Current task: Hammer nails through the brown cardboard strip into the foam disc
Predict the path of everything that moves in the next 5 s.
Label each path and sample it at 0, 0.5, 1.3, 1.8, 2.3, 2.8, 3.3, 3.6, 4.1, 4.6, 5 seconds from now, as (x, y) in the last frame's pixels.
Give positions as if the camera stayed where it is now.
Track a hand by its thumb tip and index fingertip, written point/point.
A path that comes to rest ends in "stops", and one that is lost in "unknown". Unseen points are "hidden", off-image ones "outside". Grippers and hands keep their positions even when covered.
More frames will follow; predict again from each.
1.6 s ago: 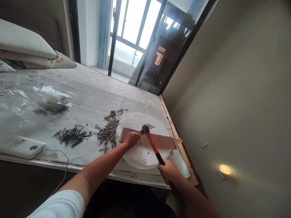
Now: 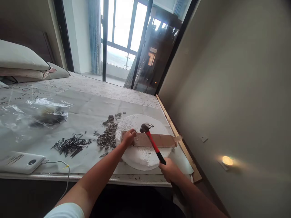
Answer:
claw hammer with red and black handle: (158, 152) (154, 161) (176, 173) (177, 178) (174, 175) (171, 166) (171, 163) (170, 160) (163, 150) (166, 146) (164, 147)
left hand: (134, 134)/(136, 135) (111, 138)/(112, 138) (102, 157)/(104, 159) (103, 158)/(105, 157) (115, 143)/(114, 144) (147, 136)/(144, 139) (146, 136)/(142, 140) (145, 137)/(143, 140) (144, 138)/(141, 142) stops
right hand: (159, 168)/(161, 167) (154, 176)/(157, 174) (174, 193)/(178, 193) (175, 198)/(180, 201) (172, 193)/(178, 198) (169, 181)/(174, 185) (169, 175)/(172, 179) (168, 171)/(172, 176) (164, 161)/(169, 162) (164, 161)/(168, 163) (163, 163)/(166, 163)

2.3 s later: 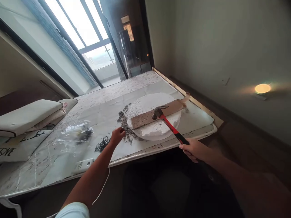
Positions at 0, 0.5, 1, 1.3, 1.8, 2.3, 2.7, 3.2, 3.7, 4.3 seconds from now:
claw hammer with red and black handle: (176, 133) (174, 127) (173, 125) (171, 123) (161, 118) (161, 114) (161, 115) (163, 119) (161, 123) (161, 125)
left hand: (125, 132)/(125, 133) (146, 114)/(146, 117) (147, 114)/(147, 119) (148, 115)/(148, 118) (147, 116)/(147, 120) stops
right hand: (178, 147)/(184, 147) (175, 139)/(180, 140) (174, 135)/(179, 137) (171, 132)/(177, 134) (165, 126)/(169, 125) (165, 126)/(168, 126) (165, 128)/(167, 127) (167, 128)/(168, 128) stops

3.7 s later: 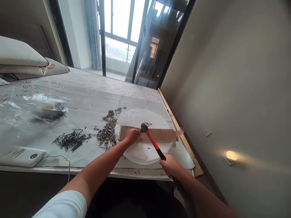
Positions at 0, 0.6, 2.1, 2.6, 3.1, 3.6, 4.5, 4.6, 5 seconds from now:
claw hammer with red and black handle: (158, 149) (157, 151) (157, 152) (160, 142) (157, 148) (162, 166) (173, 187) (175, 186) (176, 181)
left hand: (142, 132)/(140, 136) (142, 133)/(140, 136) (141, 133)/(140, 135) (141, 134)/(141, 134) (135, 127)/(137, 127) (120, 127)/(121, 126) (107, 137)/(108, 138) (117, 130)/(115, 134) (147, 127)/(143, 132)
right hand: (162, 159)/(164, 159) (161, 161)/(163, 161) (161, 161)/(163, 161) (160, 160)/(163, 159) (159, 162)/(161, 160) (162, 184)/(165, 187) (172, 217)/outside (173, 213)/(176, 216) (173, 205)/(176, 207)

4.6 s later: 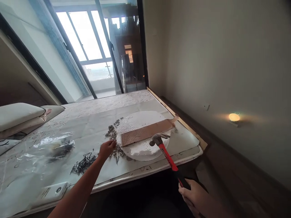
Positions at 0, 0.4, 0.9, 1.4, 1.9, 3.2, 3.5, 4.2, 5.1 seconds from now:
claw hammer with red and black handle: (174, 168) (177, 164) (178, 161) (171, 152) (153, 143) hidden (153, 142) (151, 136) (153, 144)
left hand: (116, 142)/(117, 146) (141, 129)/(139, 134) (141, 130)/(140, 137) (142, 133)/(142, 137) (141, 135)/(142, 138) (136, 135)/(139, 134) (131, 132)/(133, 132) (130, 132)/(131, 132) (130, 133)/(131, 134)
right hand: (177, 190)/(181, 192) (179, 184)/(182, 185) (179, 181)/(183, 183) (173, 168)/(176, 170) (159, 153)/(161, 150) unknown

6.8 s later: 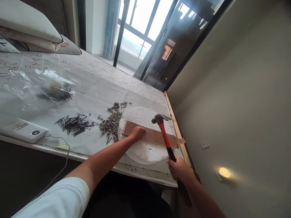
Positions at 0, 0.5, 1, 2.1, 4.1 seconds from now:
claw hammer with red and black handle: hidden (167, 151) (166, 161) (179, 203) (176, 185)
left hand: (147, 135)/(145, 137) (144, 134)/(146, 133) (141, 126)/(143, 126) (107, 140)/(108, 138) (151, 131)/(147, 135)

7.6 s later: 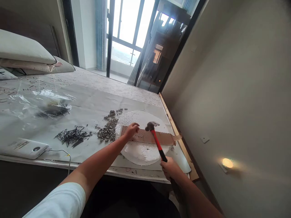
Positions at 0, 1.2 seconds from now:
claw hammer with red and black handle: (160, 149) (160, 166)
left hand: (137, 128)/(140, 127) (115, 133)/(118, 131)
right hand: (161, 165)/(163, 163) (155, 182)/(160, 187)

